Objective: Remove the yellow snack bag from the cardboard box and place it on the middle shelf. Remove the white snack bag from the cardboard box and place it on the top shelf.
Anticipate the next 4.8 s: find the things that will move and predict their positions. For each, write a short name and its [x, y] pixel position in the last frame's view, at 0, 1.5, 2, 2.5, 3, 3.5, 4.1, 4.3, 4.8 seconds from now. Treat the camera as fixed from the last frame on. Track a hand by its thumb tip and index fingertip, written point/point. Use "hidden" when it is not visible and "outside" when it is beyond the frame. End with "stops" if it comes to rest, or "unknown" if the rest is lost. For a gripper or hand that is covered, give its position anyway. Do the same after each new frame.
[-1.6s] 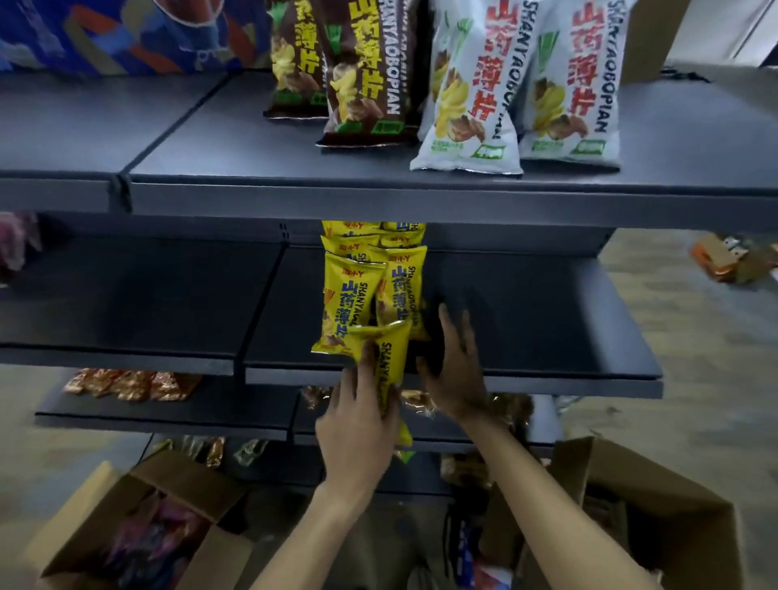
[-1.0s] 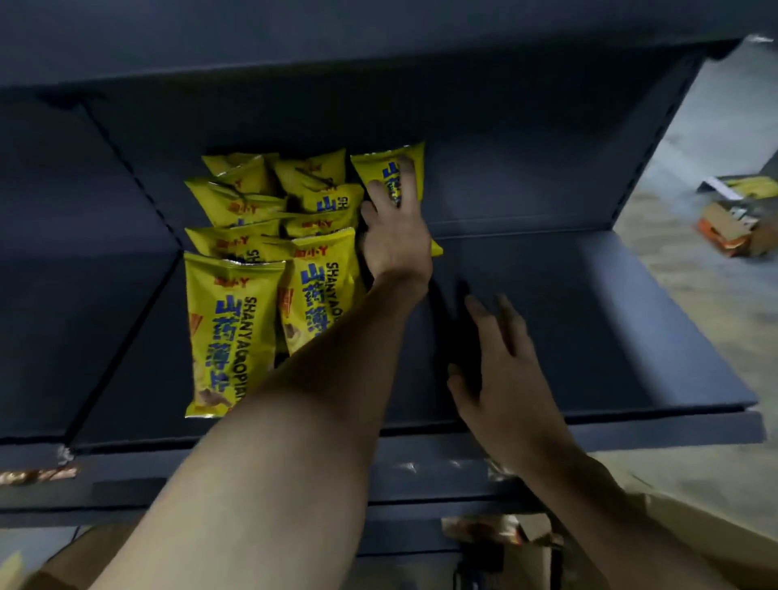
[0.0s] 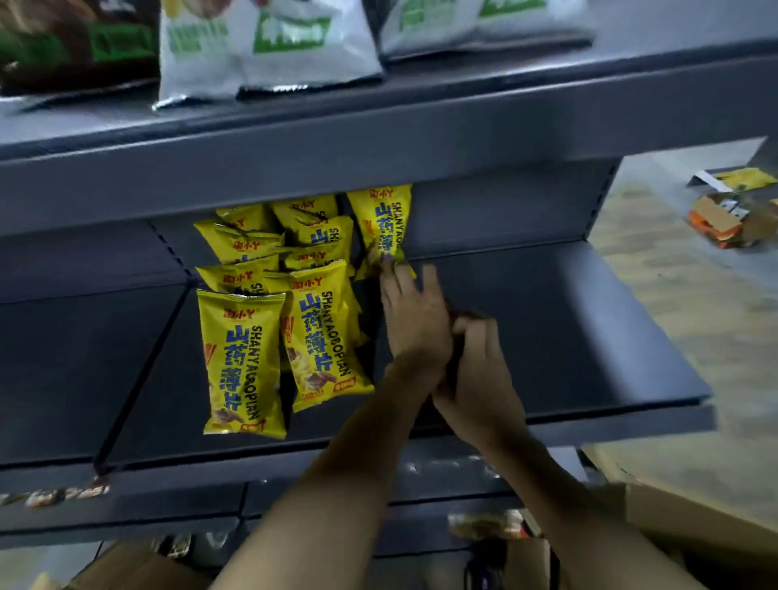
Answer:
white snack bag: hidden [628, 563] [628, 563] [619, 558] [627, 567] outside outside outside outside
left hand: [437, 305]/[425, 269] outside outside [632, 551]/[629, 563] [639, 550]/[610, 532] outside/[622, 567] outside/[582, 557] outside/[605, 565] outside/[721, 583]
right hand: [425, 367]/[446, 321] outside outside outside outside outside/[716, 588] outside/[663, 585] outside/[678, 578] outside

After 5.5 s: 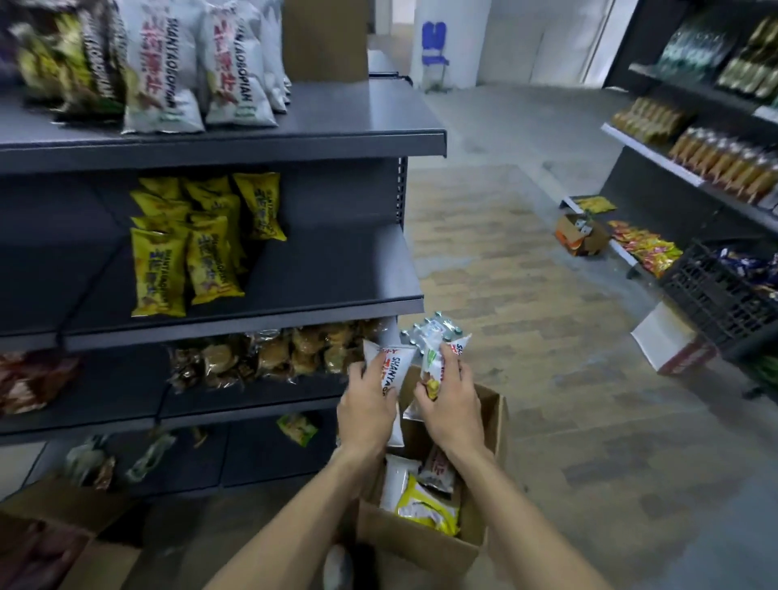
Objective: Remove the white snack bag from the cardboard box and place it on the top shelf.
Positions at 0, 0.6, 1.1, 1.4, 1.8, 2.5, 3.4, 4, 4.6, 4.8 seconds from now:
white snack bag: [387, 383] [229, 303] [147, 131] [190, 36] outside [330, 28] [318, 41] [318, 47] stops
white snack bag: [438, 375] [279, 278] [198, 107] [249, 5] outside [398, 14] [363, 36] [360, 40] [362, 42] [361, 46]
left hand: [396, 386]/[384, 349] [230, 312]/[203, 264] [126, 136]/[84, 60] [170, 33]/outside outside [332, 39]/outside [318, 43]/outside [328, 46]/[308, 4] [343, 75]/[342, 37] [351, 77]/[346, 47]
right hand: [418, 385]/[443, 343] [246, 302]/[274, 240] [144, 124]/[173, 42] [198, 20]/outside outside [382, 29]/outside [342, 43]/outside [335, 55]/outside [348, 87]/[392, 13] [365, 97]/[395, 38]

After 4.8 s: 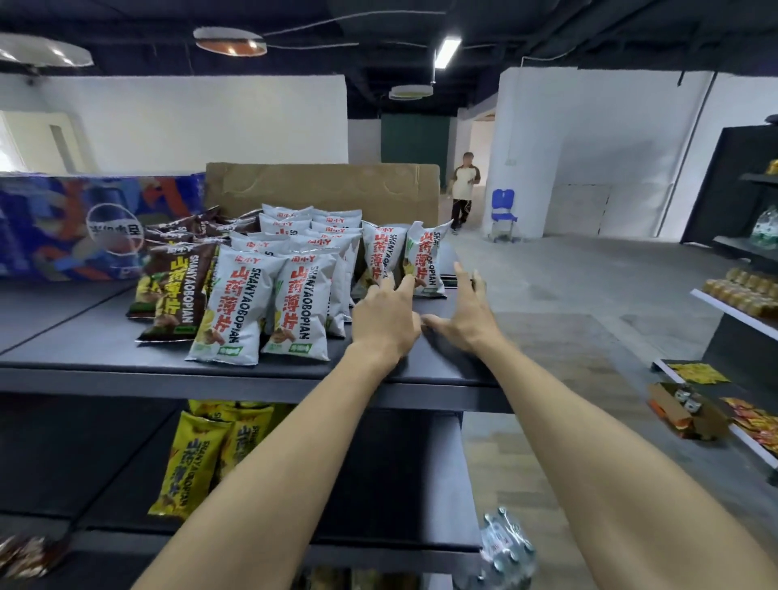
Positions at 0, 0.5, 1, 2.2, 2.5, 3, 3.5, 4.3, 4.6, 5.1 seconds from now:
left hand: [408, 309]/[407, 280] [432, 432]/[427, 381] outside outside outside outside outside outside outside outside
right hand: [423, 318]/[458, 265] [476, 415]/[488, 366] outside outside outside outside outside outside outside outside

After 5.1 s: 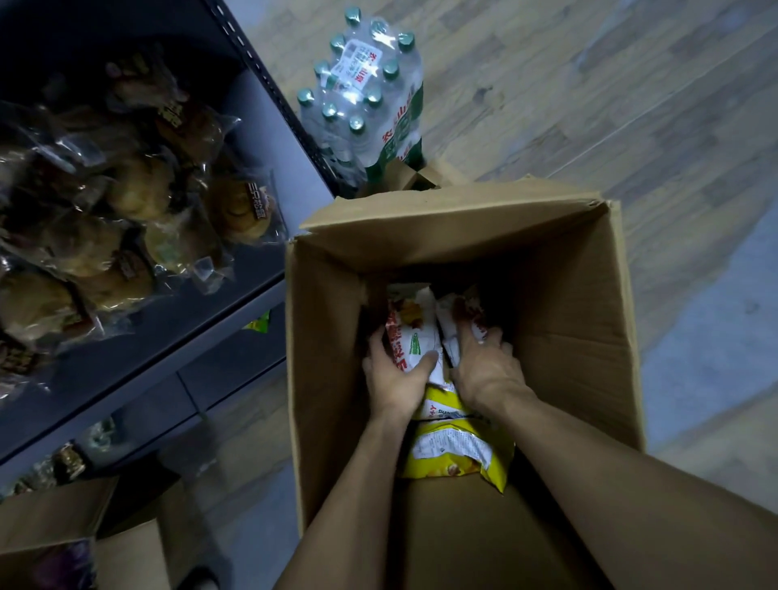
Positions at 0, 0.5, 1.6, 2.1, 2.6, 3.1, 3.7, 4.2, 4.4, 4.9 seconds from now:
white snack bag: [412, 335] [415, 352] [425, 418] [418, 411] [421, 404] [402, 396] [401, 434] outside hidden hidden
white snack bag: [462, 328] [461, 327] [458, 337] [445, 333] [450, 319] [449, 339] [505, 396] outside hidden hidden
left hand: [440, 352]/[392, 328] [438, 368]/[396, 366] [433, 387]/[391, 391] [431, 397]/[403, 379] [408, 396]/[385, 372] [432, 400]/[392, 370] [431, 451]/[387, 350] outside/[355, 472] unknown
right hand: [449, 358]/[461, 310] [467, 341]/[468, 304] [467, 351]/[452, 306] [455, 359]/[442, 315] [462, 337]/[451, 300] [449, 359]/[450, 311] [490, 413]/[505, 316] [631, 531]/[682, 330] unknown

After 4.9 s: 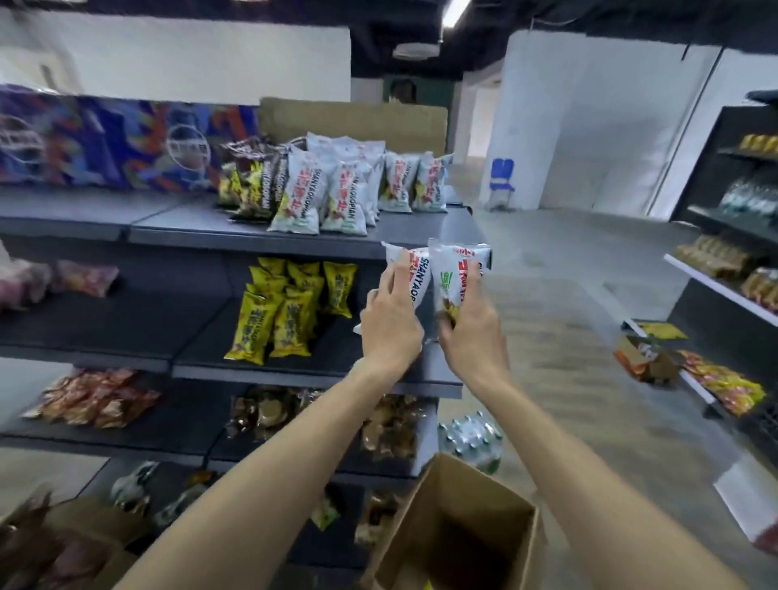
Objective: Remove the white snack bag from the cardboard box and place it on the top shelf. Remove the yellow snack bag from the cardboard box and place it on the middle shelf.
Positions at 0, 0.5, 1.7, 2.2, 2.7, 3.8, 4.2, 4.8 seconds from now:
white snack bag: [404, 286] [385, 166] [401, 179] [399, 182] [400, 183] hidden hidden hidden
white snack bag: [459, 283] [425, 156] [435, 178] [433, 179] [436, 182] hidden hidden hidden
left hand: [406, 314]/[405, 251] [402, 196]/[387, 138] [408, 203]/[401, 168] [409, 201]/[400, 167] [448, 230]/[455, 208] [456, 545]/[457, 524] outside outside
right hand: [448, 312]/[480, 254] [418, 181]/[445, 137] [419, 206]/[441, 172] [418, 203]/[439, 170] [451, 232]/[460, 209] [480, 561]/[495, 537] outside outside

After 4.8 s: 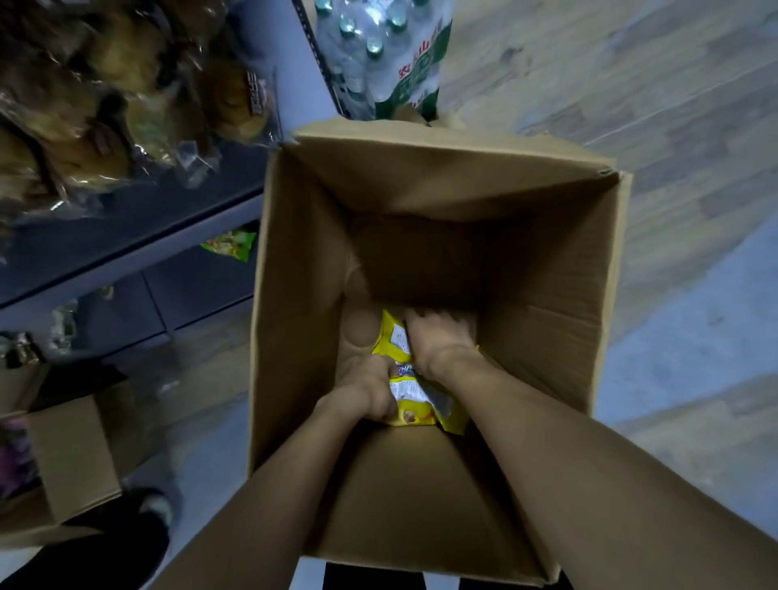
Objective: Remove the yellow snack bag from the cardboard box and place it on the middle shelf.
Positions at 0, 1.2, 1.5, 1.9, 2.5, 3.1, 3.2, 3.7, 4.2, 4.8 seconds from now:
yellow snack bag: [408, 397] [390, 334] [388, 345] [384, 343] [399, 330] [384, 328] [381, 326] [381, 326] [365, 340] outside
yellow snack bag: [407, 342] [413, 308] [405, 272] [418, 264] [426, 255] [431, 292] [431, 289] [433, 295] [467, 310] [621, 460]
left hand: [402, 413]/[395, 381] [402, 341]/[364, 314] [386, 352]/[369, 315] [388, 362]/[388, 328] [386, 322]/[405, 305] [399, 342]/[374, 302] [400, 342]/[369, 296] [397, 336]/[372, 293] [369, 359]/[356, 271] outside/[111, 332]
right hand: [418, 352]/[411, 313] [426, 314]/[387, 278] [427, 277]/[434, 247] [420, 310]/[414, 260] [439, 281]/[430, 263] [422, 325]/[431, 280] [413, 323]/[430, 282] [430, 327]/[436, 278] [455, 357]/[484, 266] [561, 566]/[717, 323]

